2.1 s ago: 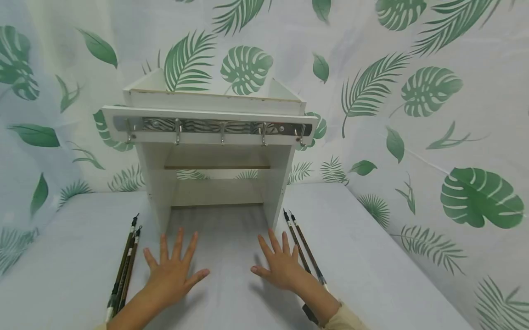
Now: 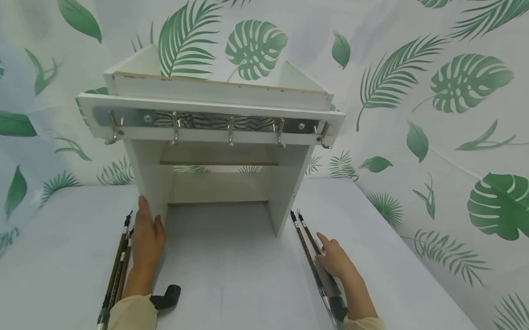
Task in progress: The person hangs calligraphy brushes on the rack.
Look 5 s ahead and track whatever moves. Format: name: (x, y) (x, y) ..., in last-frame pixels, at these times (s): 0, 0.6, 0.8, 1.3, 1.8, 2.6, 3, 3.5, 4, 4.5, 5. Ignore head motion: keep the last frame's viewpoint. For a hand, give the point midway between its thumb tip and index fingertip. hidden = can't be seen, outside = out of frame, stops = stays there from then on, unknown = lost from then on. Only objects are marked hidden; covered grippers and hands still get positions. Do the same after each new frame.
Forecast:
reddish-brown calligraphy brush: (317, 253) (318, 253) (318, 253) (328, 240) (340, 223) (342, 222) (336, 223) (337, 224) (333, 223) (316, 216) (308, 201)
right hand: (326, 244) (329, 248) (330, 248) (339, 236) (350, 210) (353, 216) (347, 216) (346, 215) (342, 214) (325, 207) (318, 201)

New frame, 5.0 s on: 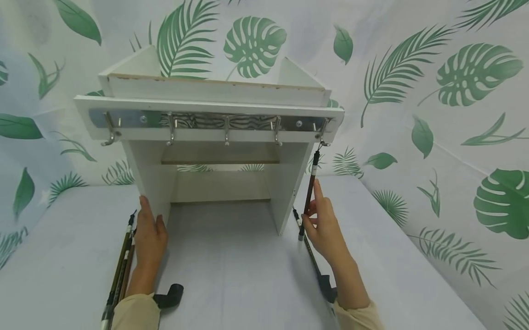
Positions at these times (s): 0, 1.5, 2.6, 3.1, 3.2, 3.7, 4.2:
olive-brown calligraphy brush: (312, 258) (312, 258) (312, 258) (314, 256) (315, 256) (318, 244) (322, 237)
right hand: (318, 199) (322, 218) (316, 244) (318, 243) (318, 243) (322, 234) (326, 224)

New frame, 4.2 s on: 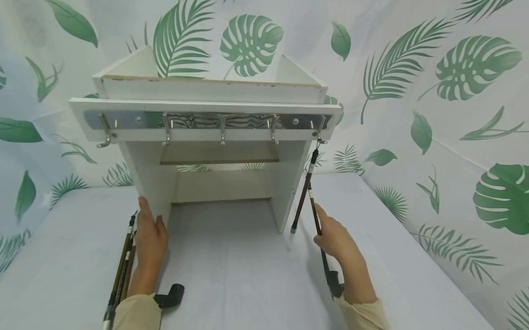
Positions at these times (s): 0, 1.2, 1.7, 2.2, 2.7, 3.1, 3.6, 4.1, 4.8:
olive-brown calligraphy brush: (320, 235) (329, 206) (320, 209) (301, 218) (292, 221) (292, 223) (291, 223) (288, 223) (275, 215)
right hand: (326, 221) (338, 203) (329, 208) (312, 217) (303, 221) (302, 221) (300, 222) (298, 221) (285, 215)

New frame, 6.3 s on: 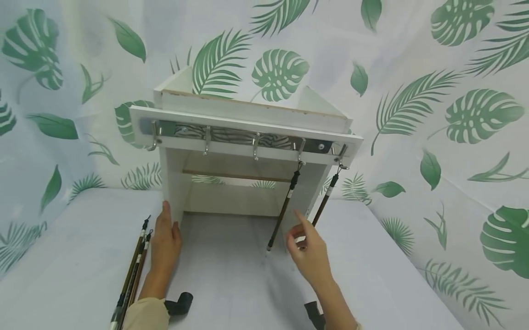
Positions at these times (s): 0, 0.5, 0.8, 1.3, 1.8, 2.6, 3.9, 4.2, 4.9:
brown calligraphy brush: (131, 267) (131, 267) (131, 267) (131, 267) (131, 267) (130, 261) (126, 241) (125, 231) (121, 219)
left hand: (181, 212) (182, 213) (181, 212) (180, 209) (148, 216) (143, 249) (140, 226) (137, 216) (133, 210)
right hand: (302, 222) (359, 185) (343, 184) (316, 191) stops

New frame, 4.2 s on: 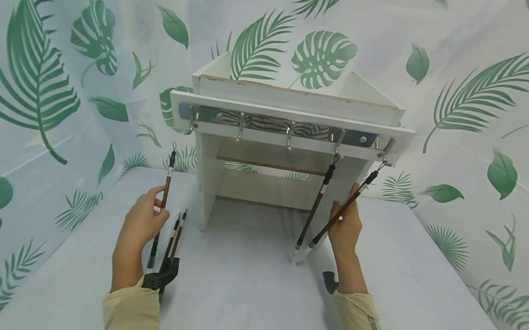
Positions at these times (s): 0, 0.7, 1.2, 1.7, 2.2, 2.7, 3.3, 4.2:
brown calligraphy brush: (162, 211) (158, 200) (165, 203) (166, 207) (166, 208) (168, 208) (169, 207) (187, 196)
left hand: (173, 198) (169, 192) (175, 198) (177, 201) (177, 202) (179, 200) (181, 199) (200, 195)

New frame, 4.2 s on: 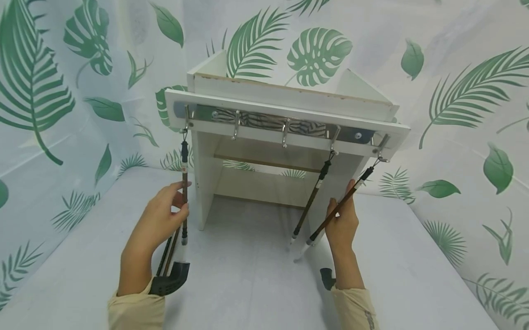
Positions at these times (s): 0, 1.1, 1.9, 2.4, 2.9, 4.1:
left hand: (197, 194) (203, 197) (187, 218) (183, 231) (184, 235) (181, 230)

